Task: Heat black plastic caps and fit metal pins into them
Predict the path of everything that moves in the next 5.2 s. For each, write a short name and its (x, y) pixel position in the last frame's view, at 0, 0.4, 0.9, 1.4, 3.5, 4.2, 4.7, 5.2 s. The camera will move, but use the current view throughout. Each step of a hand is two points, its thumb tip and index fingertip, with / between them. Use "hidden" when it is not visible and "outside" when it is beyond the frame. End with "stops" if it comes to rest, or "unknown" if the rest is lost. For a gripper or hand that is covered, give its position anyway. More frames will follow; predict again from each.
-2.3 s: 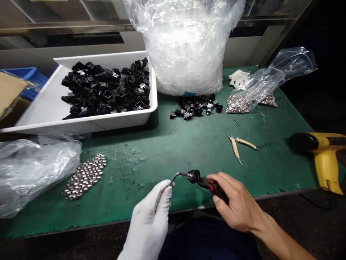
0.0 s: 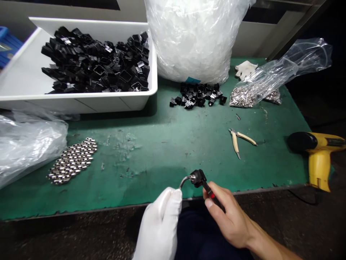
red and black pliers: (210, 193) (210, 193) (209, 193) (209, 193) (208, 195) (207, 194) (212, 189) (220, 189)
L-shaped metal hex key: (181, 187) (182, 187) (183, 186) (183, 187) hidden hidden (186, 184) (190, 184)
left hand: (177, 194)/(177, 210) (176, 197)/(180, 204) (177, 196)/(183, 205) (176, 197)/(183, 197) unknown
right hand: (208, 200)/(204, 201) (206, 200)/(203, 203) (204, 200)/(203, 206) (204, 200)/(201, 205) (204, 201)/(198, 204) (202, 202)/(197, 206) (209, 196)/(215, 202) (224, 198)/(227, 201)

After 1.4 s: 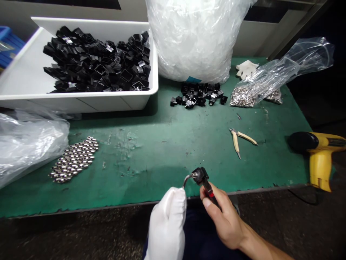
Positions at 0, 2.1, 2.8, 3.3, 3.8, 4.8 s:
red and black pliers: (209, 192) (208, 194) (207, 193) (213, 189) (221, 189) (215, 189)
L-shaped metal hex key: (184, 186) hidden hidden (186, 183) (190, 183) hidden
right hand: (205, 199)/(202, 203) (204, 200)/(198, 203) (202, 201)/(197, 205) (210, 195)/(215, 201) (224, 197)/(227, 200) (216, 196)/(217, 197)

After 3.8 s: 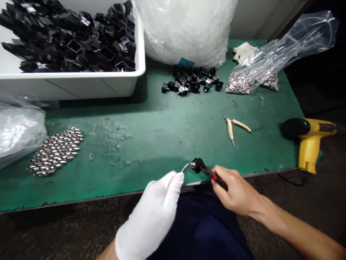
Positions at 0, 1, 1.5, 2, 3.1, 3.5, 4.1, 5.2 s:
red and black pliers: (214, 176) (208, 176) (201, 181) (198, 180) (212, 173) (207, 172) (203, 171) (199, 175)
black plastic cap: (198, 165) (192, 163) (188, 164) (187, 163) (193, 164) (193, 156) (192, 156) (189, 155)
L-shaped metal hex key: (182, 171) hidden hidden (171, 172) (178, 164) (177, 160) (176, 161) hidden
small metal pin: (192, 165) (186, 164) (181, 164) (179, 163) (188, 163) (188, 153) (186, 154) (185, 151)
right hand: (216, 183)/(220, 186) (208, 183)/(210, 183) (197, 187)/(200, 191) (193, 188)/(194, 194) (217, 181)/(221, 184) (205, 184)/(205, 189) (203, 181)/(204, 185) (195, 187)/(195, 192)

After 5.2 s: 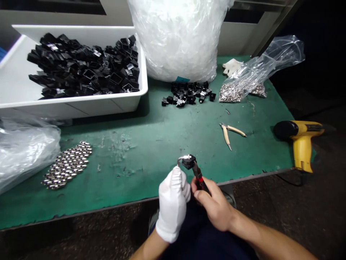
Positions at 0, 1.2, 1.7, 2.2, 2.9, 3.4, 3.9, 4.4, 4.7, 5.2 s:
red and black pliers: (200, 179) (78, 67) (163, 127) (197, 151) (207, 154) (208, 158) (204, 155) (199, 153) (200, 155) (196, 157)
L-shaped metal hex key: hidden hidden hidden (138, 160) (171, 157) (183, 154) (172, 150) (170, 151) (171, 152) (162, 153)
small metal pin: (185, 157) hidden hidden (146, 154) (180, 153) (189, 150) (189, 151) (188, 151) (188, 152) (193, 140)
right hand: (197, 191)/(197, 196) (86, 83)/(102, 86) unknown

